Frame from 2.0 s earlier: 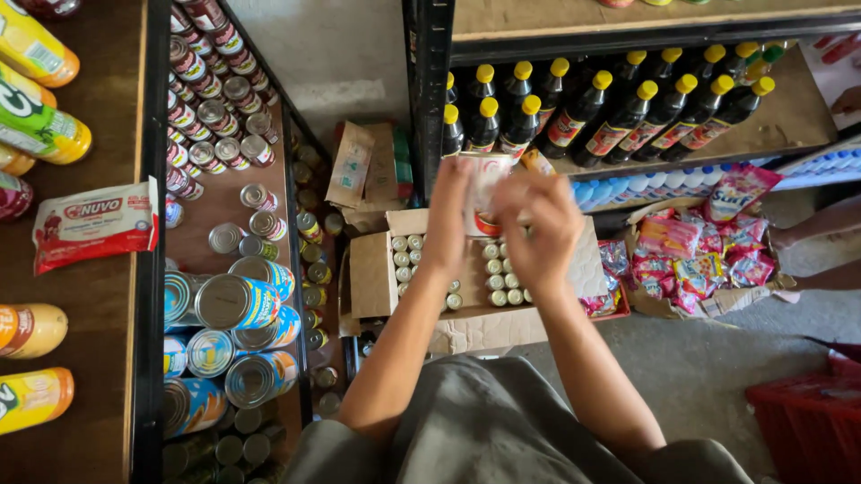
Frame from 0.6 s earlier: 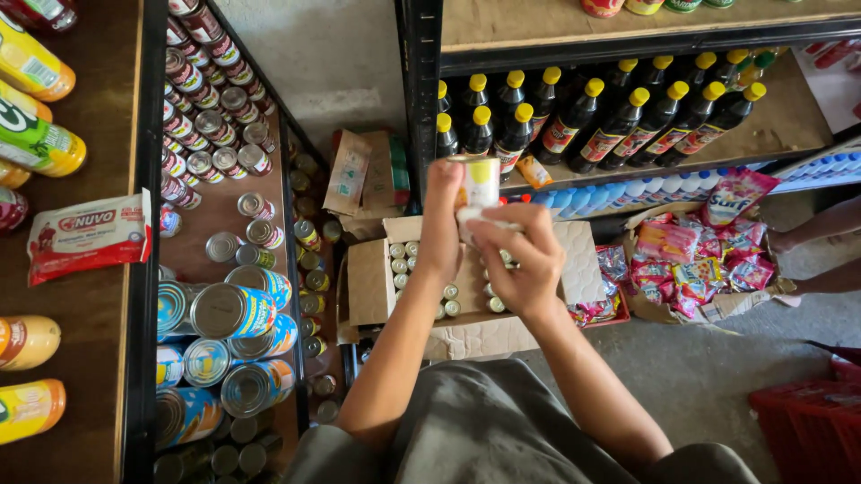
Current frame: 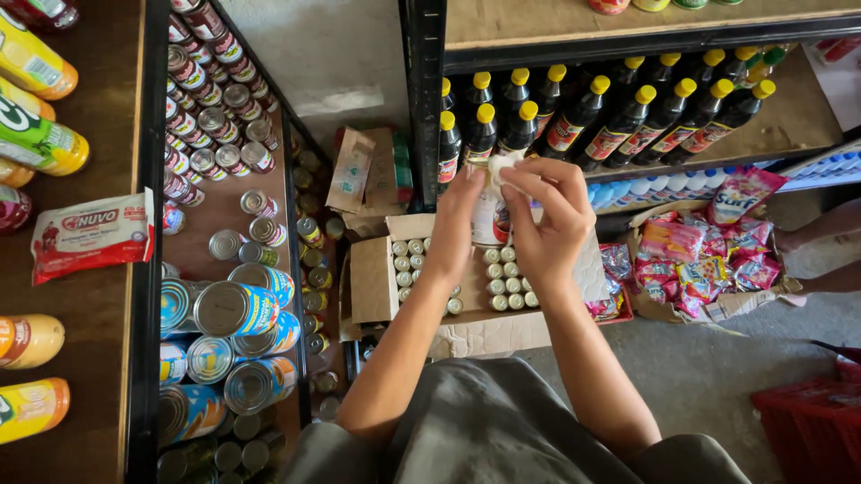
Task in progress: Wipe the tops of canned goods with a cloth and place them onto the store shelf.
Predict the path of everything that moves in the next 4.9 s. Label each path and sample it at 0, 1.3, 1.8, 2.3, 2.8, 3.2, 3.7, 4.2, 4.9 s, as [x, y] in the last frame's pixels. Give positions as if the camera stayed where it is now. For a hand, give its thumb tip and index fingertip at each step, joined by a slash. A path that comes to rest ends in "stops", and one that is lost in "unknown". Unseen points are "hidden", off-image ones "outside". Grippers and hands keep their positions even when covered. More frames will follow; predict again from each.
white-labelled tuna can: [491, 204] [484, 203] [481, 189] [476, 191] [481, 187] [485, 197] [484, 201] [490, 203] [500, 212]
small white wipe: [504, 172] [492, 169] [486, 200] [481, 213] [483, 217] [496, 183] [486, 201] [493, 222] [515, 198]
left hand: [500, 160]/[505, 142] [476, 156]/[499, 154] [458, 170]/[482, 160] [468, 173]/[479, 164] [463, 170]/[470, 168] [475, 165]/[493, 172] [482, 169]/[501, 162] [486, 173]/[501, 181] [520, 245]/[515, 185]
right hand: [507, 180]/[504, 176] [496, 181]/[490, 184] [490, 200]/[479, 203] [477, 217]/[473, 220] [485, 221]/[480, 221] [496, 200]/[491, 204] [485, 217]/[482, 216] [490, 226]/[488, 225] [527, 201]/[518, 192]

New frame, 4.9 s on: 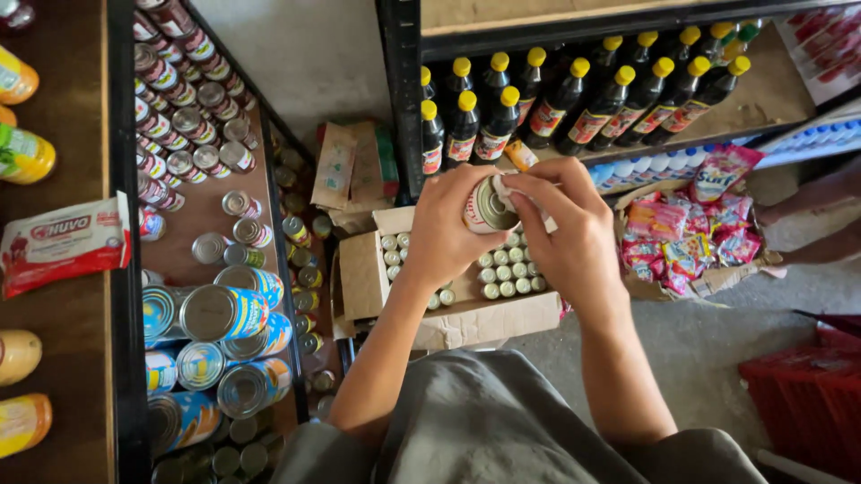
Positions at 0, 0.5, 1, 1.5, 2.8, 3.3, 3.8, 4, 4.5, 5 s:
white-labelled tuna can: [490, 204] [503, 200] [506, 204] [498, 203] [496, 186] [494, 189] [499, 196] stops
small white wipe: [504, 190] [510, 207] [535, 214] [497, 213] [542, 200] [510, 218] [521, 184] [527, 189] [520, 218] [537, 209]
left hand: [512, 237]/[503, 176] [518, 226]/[521, 177] [530, 226]/[526, 178] [524, 221]/[515, 183] [505, 203]/[503, 158] [503, 207]/[500, 162] [514, 210]/[511, 170] [509, 210]/[505, 165] [513, 206]/[507, 166] [514, 219]/[509, 169]
right hand: [517, 192]/[507, 183] [511, 215]/[501, 211] [517, 215]/[503, 204] [504, 217]/[491, 206] [535, 193]/[537, 179] [504, 213]/[502, 205] [531, 183]/[524, 178] [526, 187]/[526, 173] [515, 210]/[508, 208] [525, 195]/[524, 189]

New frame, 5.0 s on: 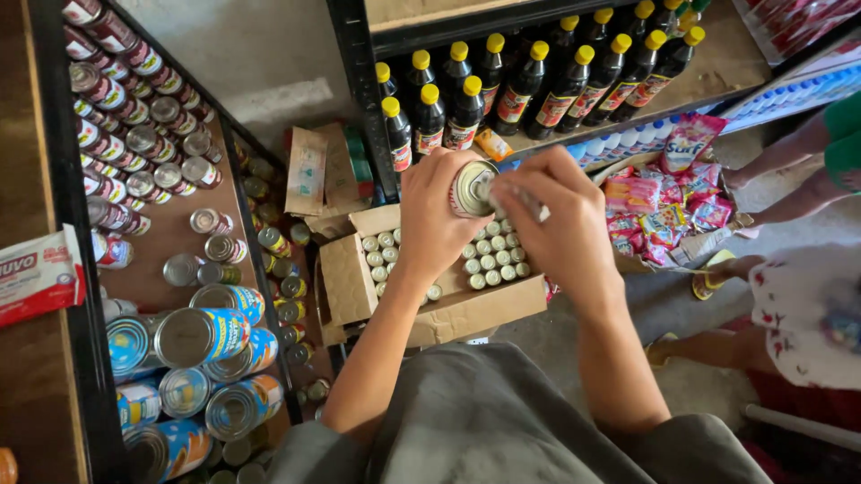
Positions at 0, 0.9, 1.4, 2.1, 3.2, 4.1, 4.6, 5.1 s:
white-labelled tuna can: [472, 190] [469, 191] [462, 189] [460, 184] [462, 193] [429, 176] [442, 174] [441, 184]
small white wipe: [514, 200] [486, 203] [477, 210] [477, 184] [473, 213] [493, 187] [438, 206] [453, 202]
left hand: [494, 211]/[481, 161] [497, 195]/[484, 163] [483, 192]/[472, 161] [483, 195]/[470, 155] [482, 199]/[471, 166] [471, 180]/[437, 147] [413, 155]/[458, 156] [421, 158]/[455, 163]
right hand: [500, 187]/[498, 182] [474, 192]/[470, 185] [467, 200]/[465, 193] [474, 191]/[469, 183] [467, 214]/[459, 206] [490, 181]/[481, 175] [454, 203]/[440, 205] [467, 190]/[456, 195]

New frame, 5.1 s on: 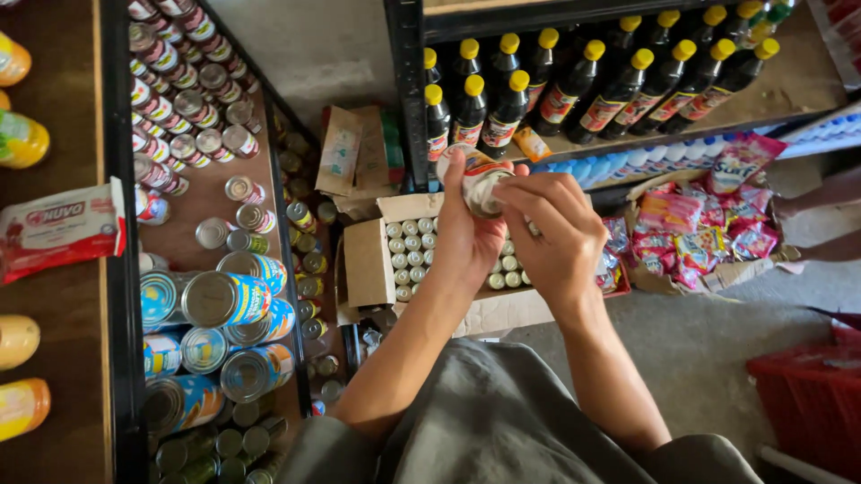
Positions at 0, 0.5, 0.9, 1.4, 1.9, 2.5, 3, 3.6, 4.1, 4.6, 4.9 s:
white-labelled tuna can: [476, 180] [474, 177] [484, 178] [533, 194] [550, 244] [499, 218] [453, 172] [463, 225] stops
small white wipe: [490, 198] [488, 200] [501, 192] [519, 234] [560, 248] [512, 235] [474, 205] [482, 246] [464, 239] [456, 224] [465, 168]
left hand: [460, 153]/[492, 161] [449, 153]/[494, 162] [464, 154]/[495, 164] [491, 166]/[532, 179] [502, 204]/[538, 211] [469, 189]/[502, 196] [470, 175]/[475, 174] [466, 240]/[464, 214] [453, 230]/[456, 211] [446, 194]/[445, 185] [446, 161]/[444, 148]
right hand: [505, 188]/[493, 192] [501, 199]/[491, 203] [519, 184]/[511, 191] [536, 229]/[531, 238] [576, 232]/[568, 247] [523, 227]/[518, 237] [482, 206]/[486, 204] [476, 244]/[476, 243] [461, 236]/[458, 227] [456, 211]/[446, 211] [464, 170]/[461, 153]

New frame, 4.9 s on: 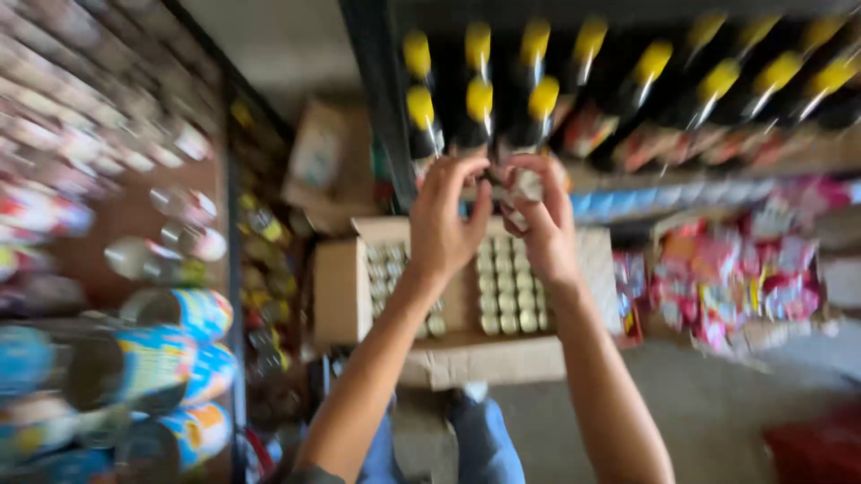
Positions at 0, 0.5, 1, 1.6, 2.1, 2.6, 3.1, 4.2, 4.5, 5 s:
white-labelled tuna can: [494, 329] outside outside outside outside hidden hidden hidden hidden hidden
white-labelled tuna can: hidden outside outside outside hidden [771, 333] outside outside outside outside
small white wipe: [521, 192] [568, 108] [563, 177] [641, 166] outside hidden hidden hidden hidden hidden
left hand: [487, 183]/[490, 160] [550, 162]/[559, 119] outside unknown
right hand: [519, 198]/[518, 159] [562, 118]/[562, 78] [547, 183]/[561, 179] [629, 182]/[643, 164] unknown

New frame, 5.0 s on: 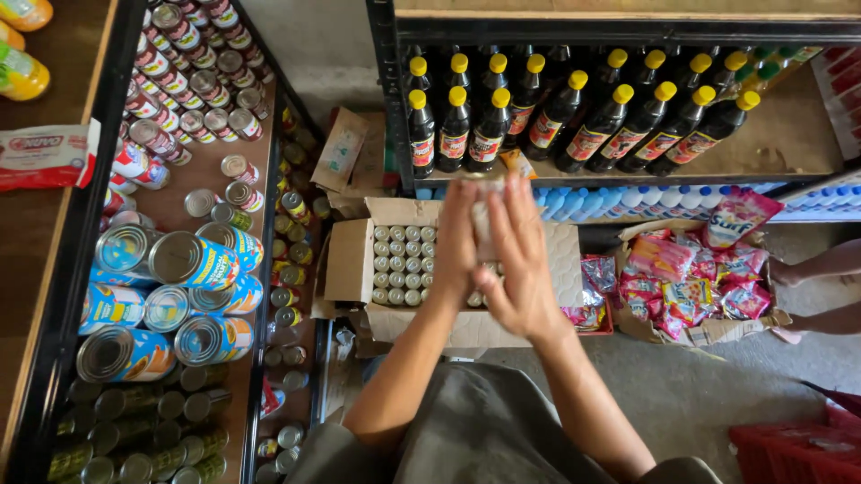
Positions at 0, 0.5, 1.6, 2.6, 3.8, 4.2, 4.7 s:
white-labelled tuna can: [483, 215] [492, 216] [502, 211] [502, 226] [509, 235] [509, 238] [500, 233]
small white wipe: [483, 229] [496, 219] [494, 240] [506, 232] [517, 205] [515, 199] [503, 201]
left hand: [474, 187]/[489, 169] [487, 198]/[504, 188] [487, 189]/[504, 197] [504, 197]/[511, 172] [499, 202]/[514, 202] [495, 201]/[508, 205] [475, 200]/[501, 195]
right hand: [477, 278]/[487, 196] [488, 254]/[507, 177] [487, 285]/[498, 211] [497, 275]/[513, 192] [523, 218]/[516, 209] [522, 205]/[520, 193] [506, 209]/[507, 200]

